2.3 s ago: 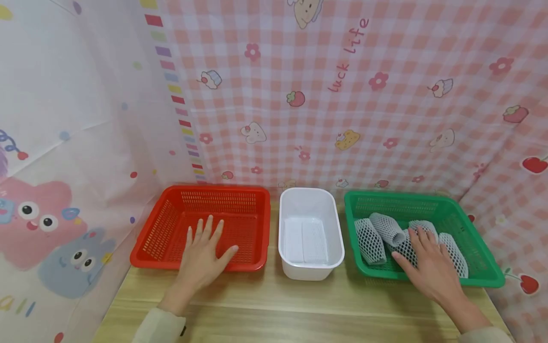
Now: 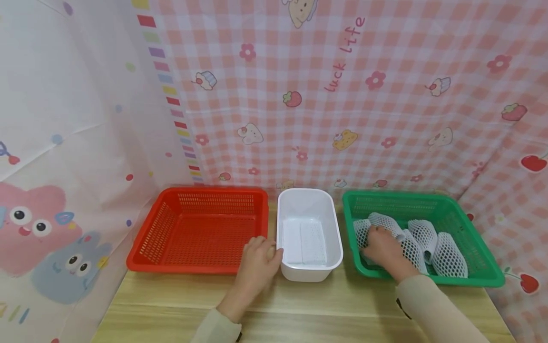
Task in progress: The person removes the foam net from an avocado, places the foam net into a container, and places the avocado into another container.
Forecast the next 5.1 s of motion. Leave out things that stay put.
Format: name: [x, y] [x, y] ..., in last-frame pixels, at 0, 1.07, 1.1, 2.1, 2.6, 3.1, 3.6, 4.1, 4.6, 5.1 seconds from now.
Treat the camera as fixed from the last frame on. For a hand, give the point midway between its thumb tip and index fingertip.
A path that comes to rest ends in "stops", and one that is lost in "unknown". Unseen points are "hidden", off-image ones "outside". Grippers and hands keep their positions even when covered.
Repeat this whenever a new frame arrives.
dark avocado: [363, 237] [362, 236] [362, 236] [374, 232] [375, 236] [372, 242] [365, 252] [354, 263] [345, 275] [334, 287]
white foam net: [362, 233] [361, 232] [361, 232] [371, 230] [371, 234] [368, 241] [361, 251] [350, 261] [341, 272] [329, 285]
left hand: [278, 245] [278, 246] [278, 245] [279, 245] [279, 245] [279, 245] [279, 246] [277, 245] [272, 252] [271, 266]
right hand: [362, 237] [361, 235] [361, 235] [369, 229] [369, 229] [366, 236] [359, 245] [347, 255] [337, 267] [330, 280]

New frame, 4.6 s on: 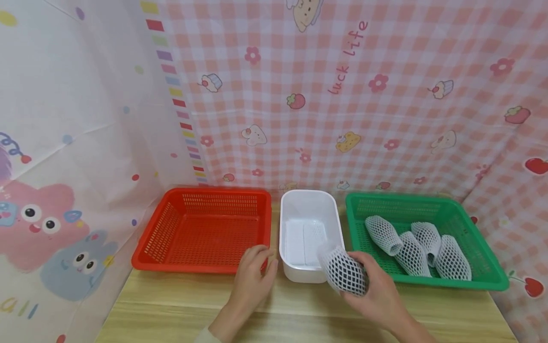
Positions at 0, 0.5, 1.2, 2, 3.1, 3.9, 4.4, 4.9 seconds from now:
dark avocado: [348, 274] [337, 286] [321, 302] [312, 312] [319, 315] [316, 315] [310, 314] [305, 313]
white foam net: [343, 271] [331, 283] [315, 300] [307, 312] [320, 315] stops
left hand: [275, 252] [273, 266] [276, 281] [282, 293] [296, 304] [301, 307] stops
right hand: [340, 268] [333, 281] [321, 296] [313, 304] [324, 307] stops

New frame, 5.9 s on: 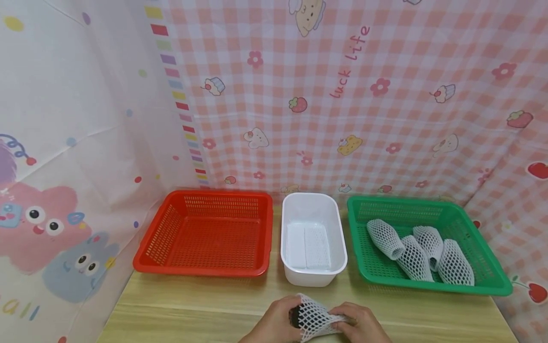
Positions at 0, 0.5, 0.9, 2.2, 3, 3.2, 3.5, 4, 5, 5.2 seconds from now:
dark avocado: [303, 317] [300, 315] [296, 314] [280, 305] [263, 288] [256, 280] [245, 267] [237, 251] [239, 245] [239, 245]
white foam net: [318, 318] [317, 318] [318, 317] [330, 311] [344, 291] [345, 279] [341, 263] [329, 243] [312, 225] [308, 225]
left hand: [304, 312] [298, 309] [298, 309] [280, 301] [261, 287] [254, 279] [245, 267] [237, 250] [240, 241] [240, 242]
right hand: [326, 313] [330, 311] [333, 311] [349, 308] [360, 293] [360, 284] [357, 271] [342, 252] [316, 231] [313, 231]

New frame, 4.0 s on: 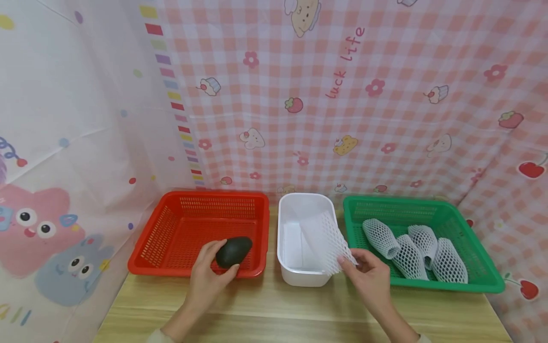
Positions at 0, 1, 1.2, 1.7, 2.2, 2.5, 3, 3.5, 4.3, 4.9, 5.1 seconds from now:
white foam net: [325, 243] [309, 225] [305, 225] [299, 227] [310, 243] stops
white foam net: [381, 238] [381, 238] [381, 238] [381, 238] [381, 238] [381, 238] [381, 238] [381, 238] [376, 227] stops
right hand: [338, 251] [313, 231] [310, 231] [301, 234] [299, 234] [308, 230] [334, 219] [358, 214] [370, 225] [374, 232] [375, 233]

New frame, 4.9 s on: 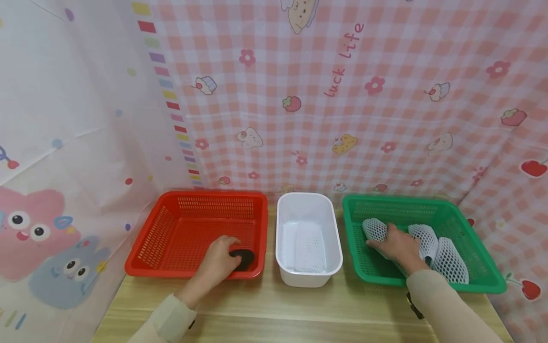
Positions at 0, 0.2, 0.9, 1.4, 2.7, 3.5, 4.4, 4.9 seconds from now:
dark avocado: [378, 232] [377, 233] [376, 228] [380, 222] [375, 256] [343, 289] [315, 315] [307, 323]
white foam net: [376, 231] [374, 232] [373, 226] [377, 221] [372, 255] [343, 290] [314, 315] [308, 323]
left hand: [242, 247] [242, 247] [241, 246] [239, 244] [257, 253] [276, 282] [288, 300] [289, 308]
right hand: [374, 231] [375, 232] [374, 224] [378, 215] [370, 246] [341, 279] [314, 304] [308, 311]

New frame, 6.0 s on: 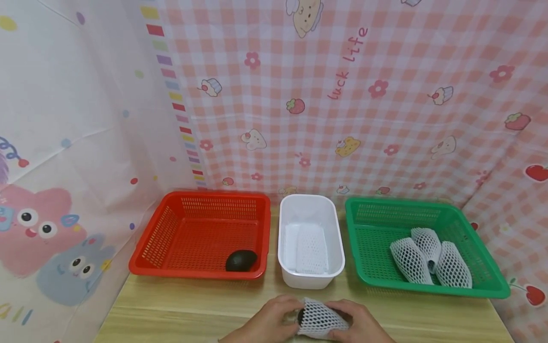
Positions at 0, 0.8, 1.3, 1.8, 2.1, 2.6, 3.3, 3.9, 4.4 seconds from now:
dark avocado: [314, 318] [309, 319] [305, 319] [302, 319] [299, 318] [294, 314] [288, 306] [272, 290] [249, 270]
white foam net: [321, 320] [320, 321] [318, 321] [317, 320] [318, 320] [323, 317] [332, 312] [336, 304] [340, 288]
left hand: [302, 311] [303, 313] [303, 315] [302, 314] [302, 313] [297, 309] [287, 302] [272, 288] [251, 268]
right hand: [321, 311] [321, 313] [320, 314] [320, 314] [320, 313] [326, 310] [337, 307] [343, 303] [347, 288]

